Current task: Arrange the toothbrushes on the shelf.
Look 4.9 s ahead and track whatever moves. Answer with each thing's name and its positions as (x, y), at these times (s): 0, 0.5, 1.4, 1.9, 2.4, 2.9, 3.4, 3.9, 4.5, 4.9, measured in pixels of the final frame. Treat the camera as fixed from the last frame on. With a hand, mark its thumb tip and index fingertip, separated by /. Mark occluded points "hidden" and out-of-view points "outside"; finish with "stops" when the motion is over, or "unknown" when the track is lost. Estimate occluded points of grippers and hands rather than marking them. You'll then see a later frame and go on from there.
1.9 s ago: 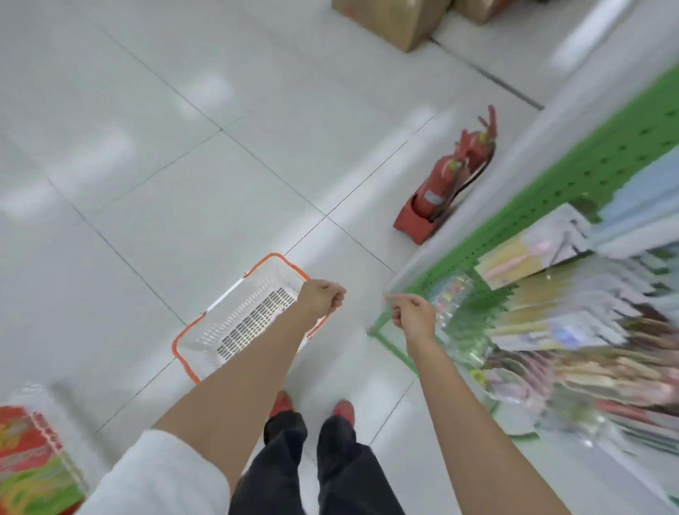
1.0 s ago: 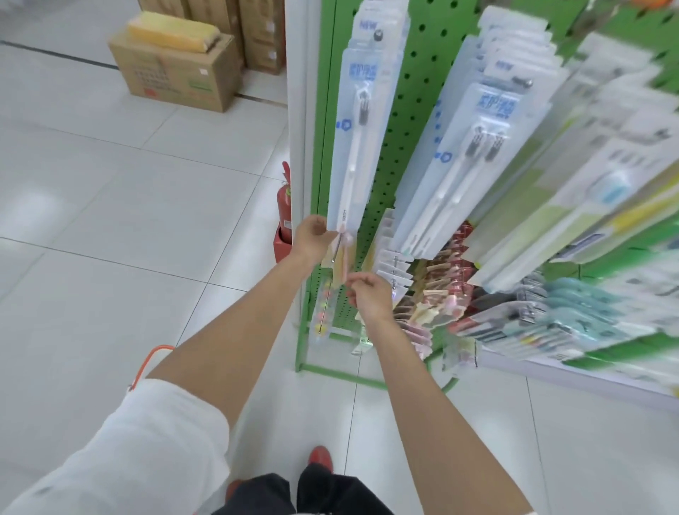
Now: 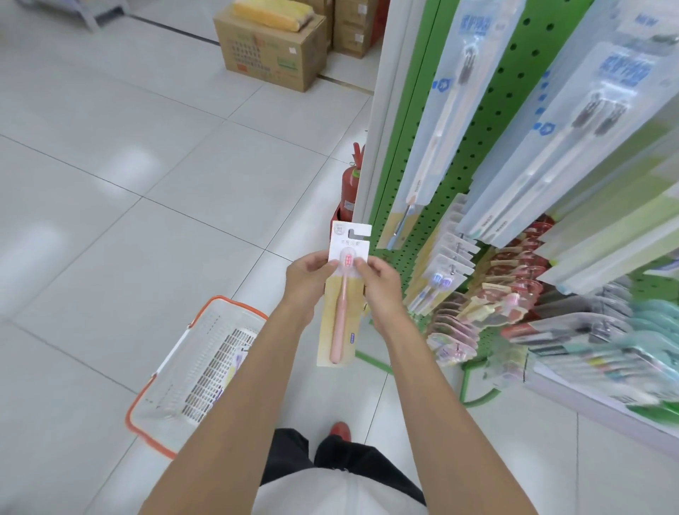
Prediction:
pink toothbrush pack: (343, 295) (333, 285) (332, 292) (347, 304) (368, 277) (375, 260) (393, 257) (393, 250) (386, 247) (386, 246)
blue toothbrush pack: (399, 226) (399, 226) (399, 226) (399, 226) (399, 226) (399, 226) (399, 226) (399, 226) (413, 241) (412, 246)
left hand: (335, 266)/(340, 257) (312, 258)/(311, 249) (317, 268)/(335, 269) (346, 281)/(343, 273) (363, 265)/(369, 259) (365, 245)/(375, 244) (382, 243)/(385, 246) (373, 242)/(385, 235) (406, 189)/(408, 189) (405, 191)/(406, 189)
right hand: (357, 262)/(349, 265) (342, 299)/(331, 285) (341, 291)/(339, 280) (332, 268)/(324, 259) (382, 267)/(380, 280) (390, 251)/(386, 263) (411, 251)/(403, 262) (408, 246)/(434, 209) (430, 228)/(423, 238) (430, 223)/(419, 232)

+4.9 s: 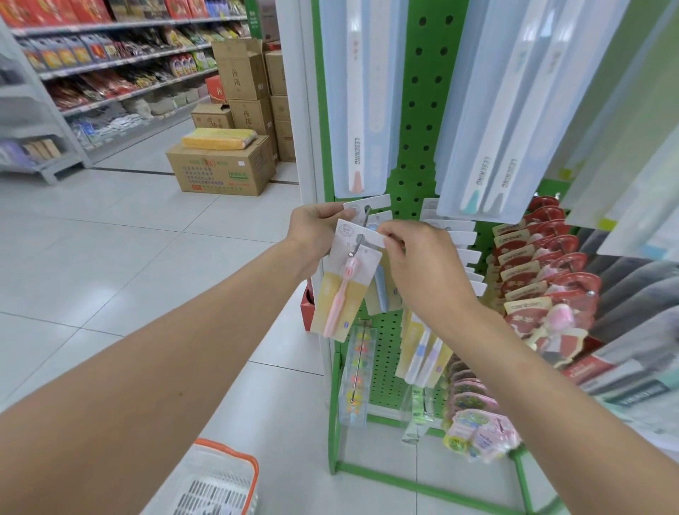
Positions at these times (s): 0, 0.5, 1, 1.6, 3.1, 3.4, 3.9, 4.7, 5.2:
blue toothbrush pack: (377, 257) (307, 275) (251, 388) (224, 439) (226, 441) (247, 449) (270, 438) (277, 319) (320, 255)
left hand: (356, 212)/(357, 212) (293, 243)/(297, 239) (262, 313)/(265, 308) (251, 362)/(262, 358) (220, 363)/(265, 375) (217, 373)/(282, 377) (287, 372)/(298, 355) (275, 293)/(288, 295) (313, 239)/(318, 230)
right hand: (398, 235)/(387, 253) (399, 235)/(383, 220) (305, 324)/(312, 306) (280, 389)/(266, 400) outside/(259, 493) (271, 394)/(285, 375) (288, 361)/(287, 346) (384, 260)/(392, 223) (406, 242)/(385, 220)

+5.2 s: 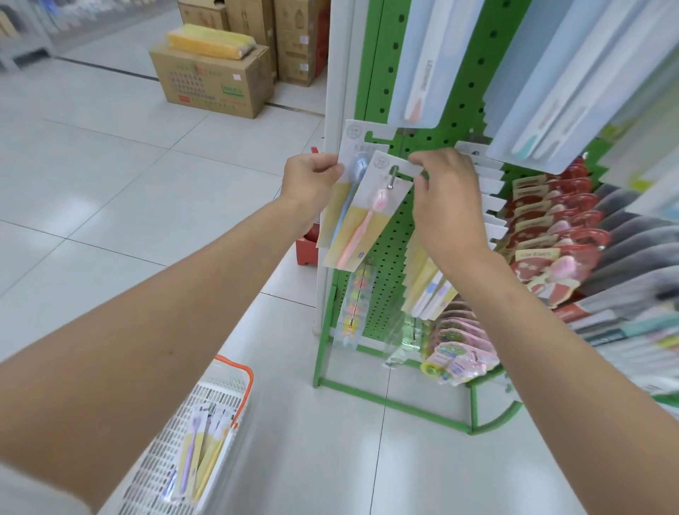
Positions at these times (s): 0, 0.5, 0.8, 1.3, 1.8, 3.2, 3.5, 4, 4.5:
pink toothbrush pack: (369, 212) (371, 250) (365, 227) (361, 234) (360, 230) (449, 221) stops
blue toothbrush pack: (350, 186) (363, 176) (364, 165) (354, 185) (378, 169) (410, 169) stops
blue and purple toothbrush twin pack: (437, 287) (437, 287) (437, 287) (437, 287) (437, 287) (437, 287) (467, 280) (445, 318) (424, 389)
left hand: (339, 169)/(343, 161) (348, 181)/(353, 172) (348, 177)/(359, 167) (340, 180)/(346, 174) (359, 196)/(370, 191) (450, 229)/(444, 224) (447, 227)/(449, 219) (408, 257)/(416, 248) (394, 310)/(394, 303)
right hand: (437, 183)/(418, 158) (425, 175)/(404, 179) (424, 178)/(406, 184) (424, 178)/(406, 182) (424, 176)/(406, 172) (505, 270)/(506, 252) (501, 270)/(504, 249) (482, 288)/(479, 285) (431, 313)/(419, 334)

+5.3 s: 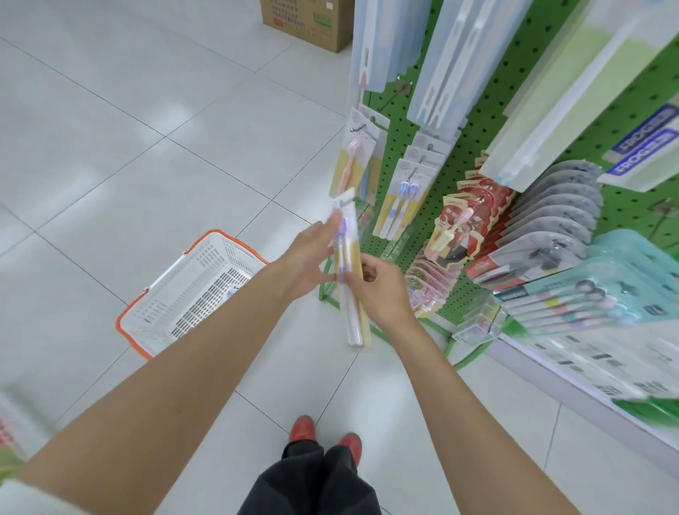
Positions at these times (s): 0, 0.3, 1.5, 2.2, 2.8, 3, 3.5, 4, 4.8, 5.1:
blue and purple toothbrush twin pack: (349, 271) (318, 262) (342, 268) (393, 221) (397, 210) (402, 202) (398, 203) (392, 204) stops
blue and purple toothbrush twin pack: (404, 201) (404, 201) (404, 201) (404, 201) (404, 201) (404, 201) (414, 162) (374, 195) (346, 253) (345, 254)
left hand: (340, 213)/(346, 226) (299, 219)/(327, 228) (367, 250)/(357, 219) (389, 187)/(399, 188) (397, 181)/(407, 181) (384, 170)/(394, 164) (403, 156)/(408, 150) (363, 168)/(369, 161) (338, 198)/(346, 194) (333, 205)/(338, 196)
right hand: (344, 273)/(338, 262) (335, 290)/(341, 275) (373, 219)/(367, 214) (419, 188)/(413, 184) (433, 195)/(424, 178) (439, 189)/(424, 174) (440, 190)/(426, 177) (434, 180)/(427, 169) (353, 218)/(349, 216) (351, 244)/(346, 241)

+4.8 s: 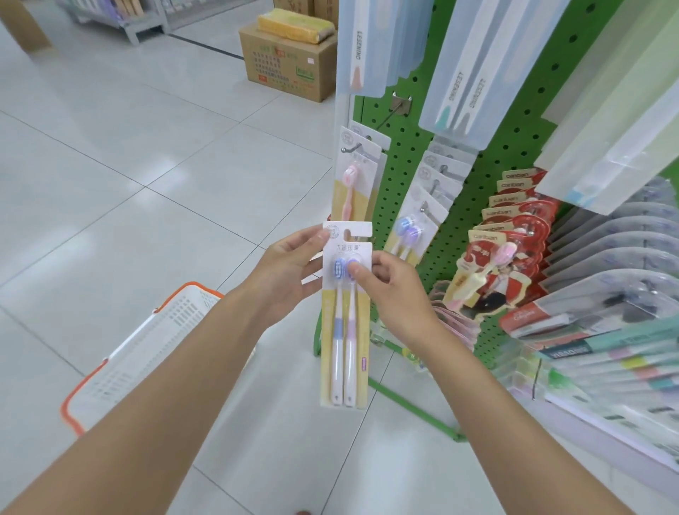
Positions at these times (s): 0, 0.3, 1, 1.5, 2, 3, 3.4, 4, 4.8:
blue and purple toothbrush twin pack: (411, 230) (411, 230) (411, 230) (411, 230) (411, 230) (414, 237) (416, 243) (407, 247) (407, 243)
blue and purple toothbrush twin pack: (346, 314) (344, 314) (329, 319) (335, 316) (359, 311) (370, 241) (375, 230) (388, 220) (427, 193)
left hand: (329, 237)/(339, 231) (323, 246)/(329, 234) (298, 268)/(331, 274) (309, 266)/(340, 269) (359, 273)/(376, 254) (350, 205)/(371, 195) (363, 195)/(364, 214) (376, 192)/(403, 184) (399, 174)/(411, 158)
right hand: (351, 263)/(345, 260) (350, 298)/(343, 294) (338, 337)/(340, 325) (334, 385)/(329, 366) (354, 272)/(376, 244) (469, 222)/(437, 192) (463, 216)/(430, 196) (453, 210)/(432, 200) (452, 213)/(444, 197)

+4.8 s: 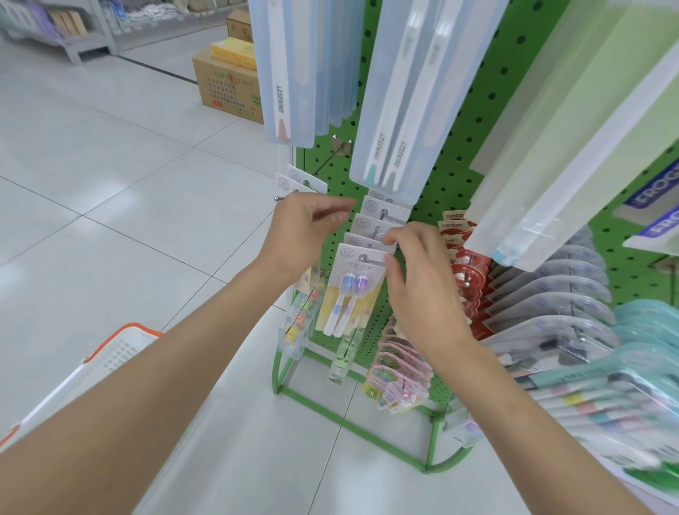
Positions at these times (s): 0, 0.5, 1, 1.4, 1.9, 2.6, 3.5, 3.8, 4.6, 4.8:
orange and black toothbrush twin pack: (373, 226) (374, 226) (316, 281) (275, 328) (264, 365) (267, 359) (262, 377) (261, 385) (296, 338) (292, 296)
left hand: (340, 218)/(351, 202) (352, 217)/(361, 206) (301, 247)/(311, 235) (256, 265)/(265, 256) (252, 292)/(258, 281) (230, 286)/(238, 279) (239, 309)/(281, 316) (245, 317)/(282, 318) (289, 283)/(302, 278) (276, 262)/(299, 262)
right hand: (394, 260)/(385, 244) (385, 255)/(380, 256) (387, 255)/(380, 252) (322, 287)/(317, 249) (288, 317)/(270, 327) (265, 434)/(257, 375) (262, 365)/(276, 341) (268, 341)/(281, 316) (329, 298)/(319, 274) (388, 274)/(381, 230)

